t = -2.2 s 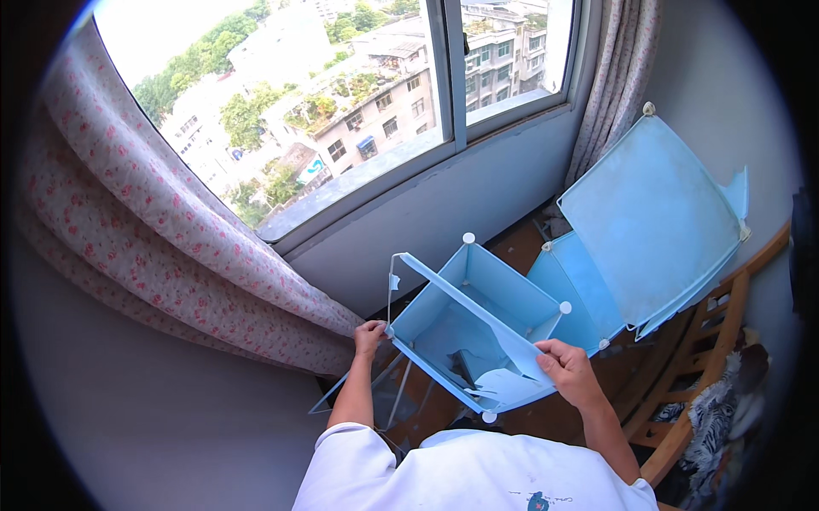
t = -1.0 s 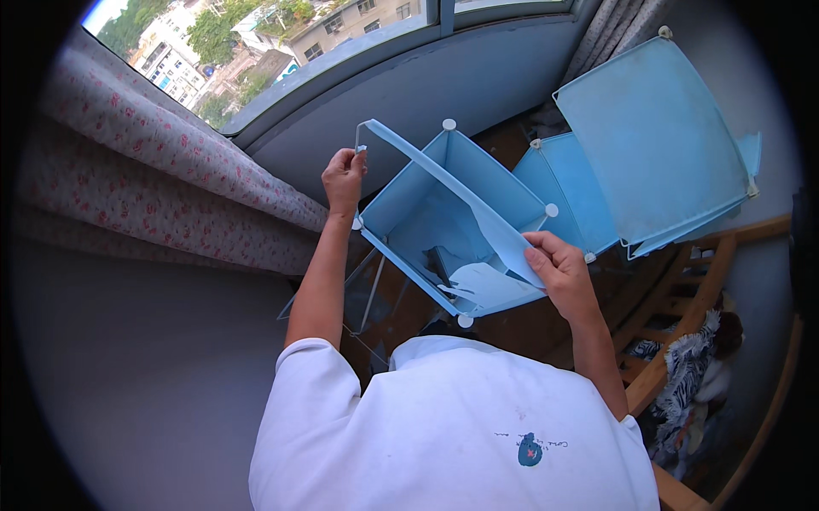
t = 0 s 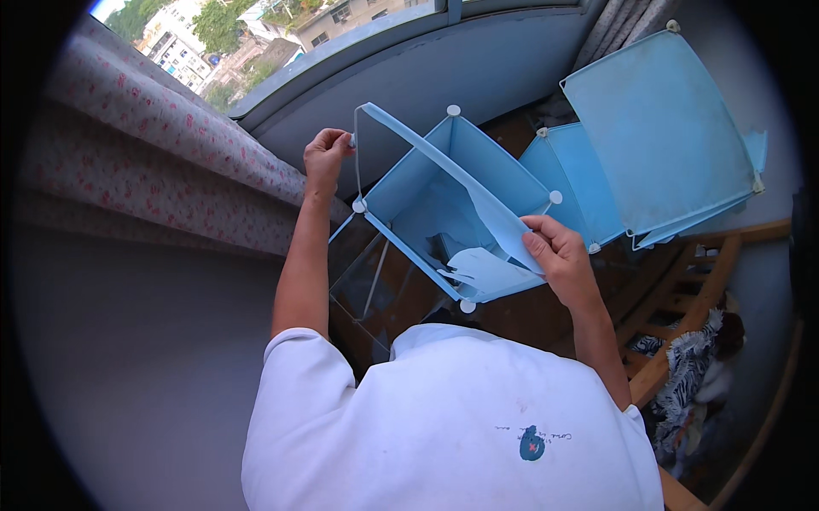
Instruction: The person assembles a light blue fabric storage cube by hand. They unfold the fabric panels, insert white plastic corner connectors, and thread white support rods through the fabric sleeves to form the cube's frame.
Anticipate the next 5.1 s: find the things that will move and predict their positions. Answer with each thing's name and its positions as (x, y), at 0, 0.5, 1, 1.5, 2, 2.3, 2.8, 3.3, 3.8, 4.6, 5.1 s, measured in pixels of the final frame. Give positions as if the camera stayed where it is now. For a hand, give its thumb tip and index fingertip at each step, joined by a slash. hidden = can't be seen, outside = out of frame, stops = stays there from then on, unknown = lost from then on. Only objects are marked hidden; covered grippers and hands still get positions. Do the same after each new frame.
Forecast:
wire-framed panel with torn blue sheet: (458, 175) (458, 174) (467, 169) (467, 169) (470, 170) (470, 170) (469, 169) (478, 169) (479, 168) (499, 168) (511, 168)
long blue edging strip: (340, 229) (340, 229) (340, 229) (310, 261) (304, 264) (303, 265) (299, 270) (302, 268) (303, 272) (299, 281) (295, 273)
left hand: (344, 135)/(346, 133) (357, 200)/(354, 193) (359, 189)/(358, 194) (351, 228)/(341, 225) (350, 217)/(346, 214) (343, 210)/(340, 210) (345, 207)/(339, 209) (353, 209)/(348, 216) (357, 207)/(353, 217) (353, 210)/(350, 220) (327, 206)/(329, 215)
right hand: (527, 235)/(517, 229) (530, 235)/(520, 229) (535, 232)/(526, 225) (535, 233)/(526, 226) (537, 236)/(530, 229) (537, 236)/(530, 229) (535, 235)/(528, 230) (543, 233)/(536, 228) (546, 236)/(540, 231) unknown

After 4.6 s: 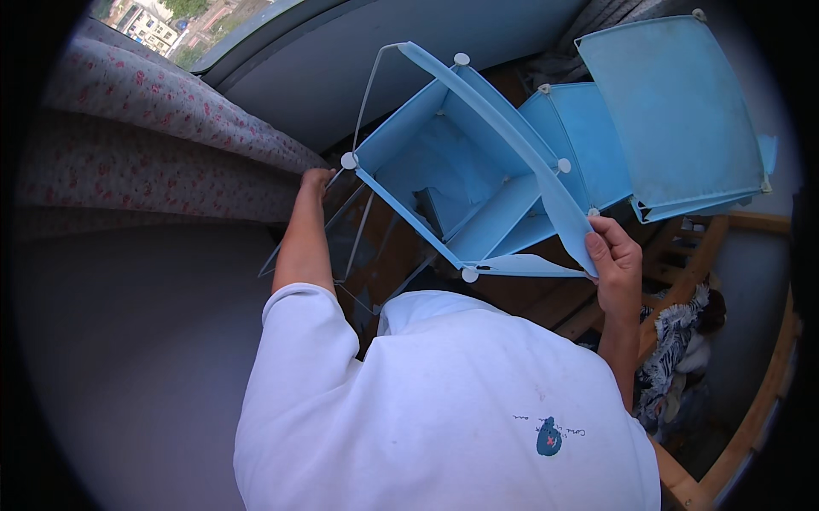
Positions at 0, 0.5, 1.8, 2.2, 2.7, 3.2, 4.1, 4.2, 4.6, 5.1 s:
wire-framed panel with torn blue sheet: (529, 130) (541, 131) (553, 117) (549, 112) (568, 115) (540, 124) (521, 133) (520, 131) (523, 121) (531, 132)
long blue edging strip: (278, 249) (273, 241) (232, 255) hidden hidden hidden hidden hidden hidden hidden
left hand: (334, 167)/(331, 177) (306, 163)/(308, 173) (174, 243)/(160, 246) (175, 253)/(177, 257) (268, 240)/(261, 238) (474, 184)/(467, 166) (527, 146)/(525, 155) (529, 139)/(527, 150) (379, 87)/(358, 94) (544, 188)/(542, 183)

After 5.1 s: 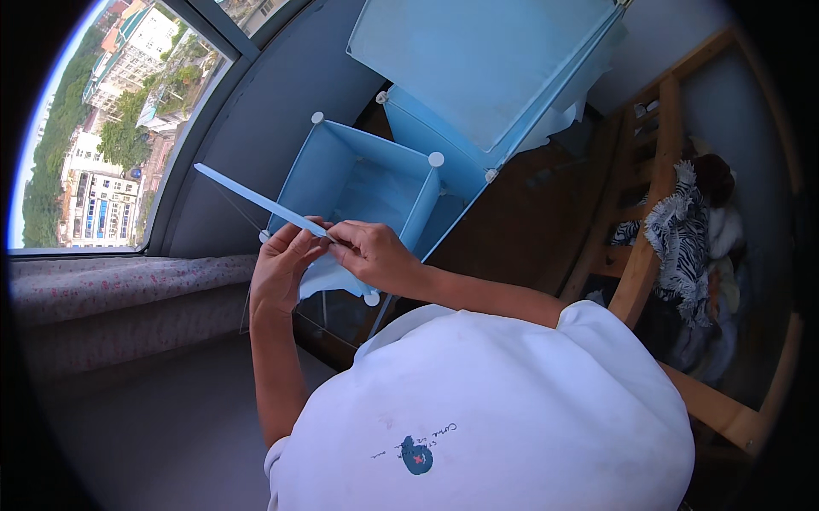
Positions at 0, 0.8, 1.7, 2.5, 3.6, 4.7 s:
left hand: (306, 232)/(316, 223) (310, 232)/(319, 218) (314, 233)/(315, 232) (307, 225)/(321, 217) (212, 291)/(202, 299) (258, 201)/(270, 205)
right hand: (334, 251)/(330, 248) (334, 247)/(333, 249) (330, 243)/(334, 250) (333, 241)/(338, 252) (343, 234)/(347, 245) (336, 246)/(342, 257)

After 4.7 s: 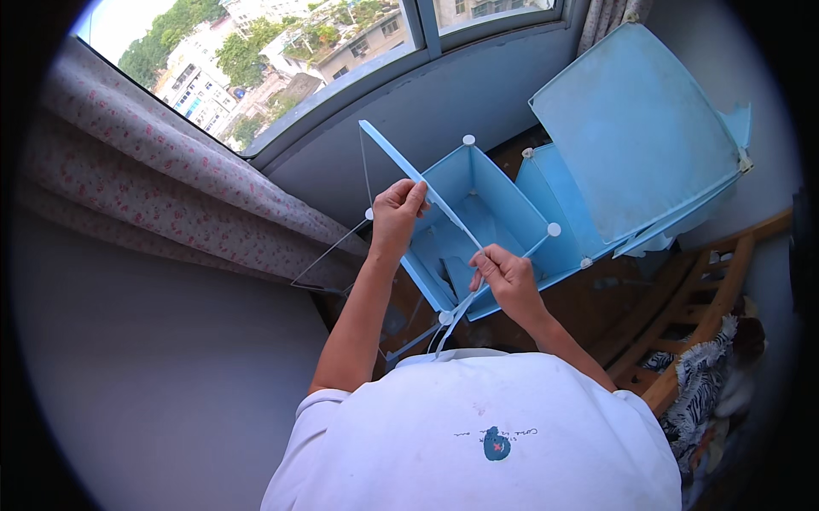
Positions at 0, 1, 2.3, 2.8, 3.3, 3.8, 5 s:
wire-framed panel with torn blue sheet: (425, 187) (401, 208) (417, 197) (420, 207) (421, 195) (415, 192) (425, 186)
left hand: (423, 182)/(428, 193) (343, 113)/(338, 134) (370, 128)/(367, 148) (366, 136)/(353, 152) (385, 147)/(369, 171) (383, 143)/(376, 151) (481, 294)/(461, 279)
right hand: (479, 258)/(475, 269) (453, 275)/(455, 282) (467, 269)/(465, 279) (467, 274)/(466, 282) (467, 270)/(464, 277) (463, 270)/(460, 277) (467, 248)/(461, 250)

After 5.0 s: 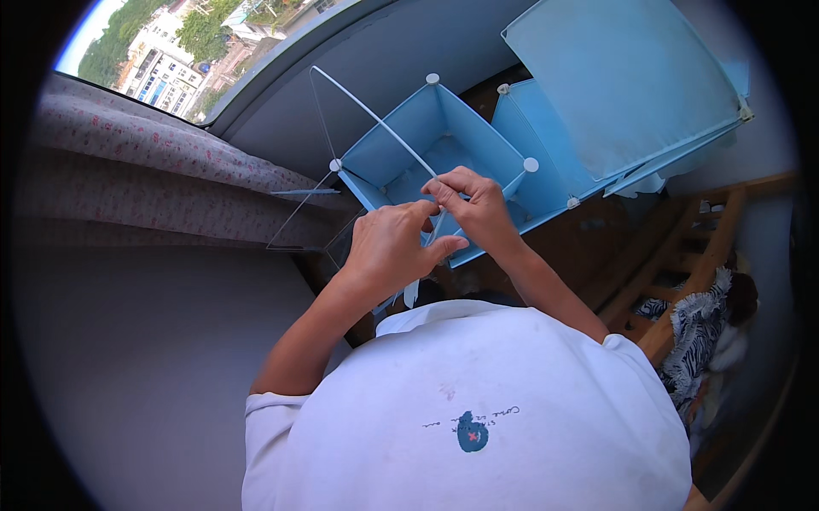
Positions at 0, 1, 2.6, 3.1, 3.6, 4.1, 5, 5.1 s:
wire-framed panel with torn blue sheet: (381, 123) (380, 125) (367, 115) (356, 119) (358, 122) stops
jagged pale blue sheet scrap: (412, 291) (412, 291) hidden (362, 251) (368, 238) (375, 243) (385, 252) (387, 254)
left hand: (456, 238)/(431, 222) (442, 226)/(435, 229) (434, 237)/(434, 235) (435, 222)/(436, 225) (436, 222)/(439, 223) (437, 229)/(438, 228) (432, 223)/(438, 234) (432, 221)/(440, 230)
right hand: (435, 187)/(429, 191) (435, 187)/(430, 195) (435, 191)/(430, 199) (423, 195)/(423, 203) (425, 199)/(425, 207) (425, 200)/(423, 205) (424, 197)/(420, 203) (419, 202)/(417, 207)

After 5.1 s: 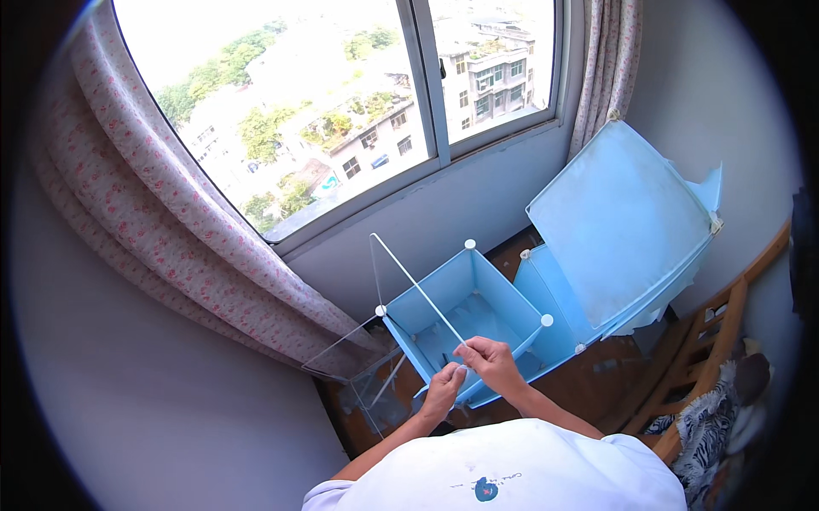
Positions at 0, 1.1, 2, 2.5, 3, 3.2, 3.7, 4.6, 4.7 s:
wire-framed panel with torn blue sheet: (417, 286) (432, 288) (438, 283) (436, 286) (437, 281) (436, 278) (432, 286) (430, 292) (430, 292)
jagged pale blue sheet scrap: (424, 390) (447, 363) (427, 365) (391, 396) hidden hidden hidden hidden hidden
left hand: (463, 367)/(469, 375) (454, 370)/(455, 369) (424, 347)/(431, 362) (456, 400)/(448, 381) (458, 393)/(451, 396) (460, 391)/(453, 396) (455, 376)/(449, 375) (468, 366)/(471, 364) (467, 367)/(470, 365)
right hand: (460, 351)/(457, 355) (470, 341)/(465, 347) (474, 335)/(467, 338) (476, 334)/(467, 337) (471, 336)/(462, 341) (470, 334)/(461, 339) (473, 335)/(464, 334) (472, 363)/(467, 349) (475, 362)/(467, 351)

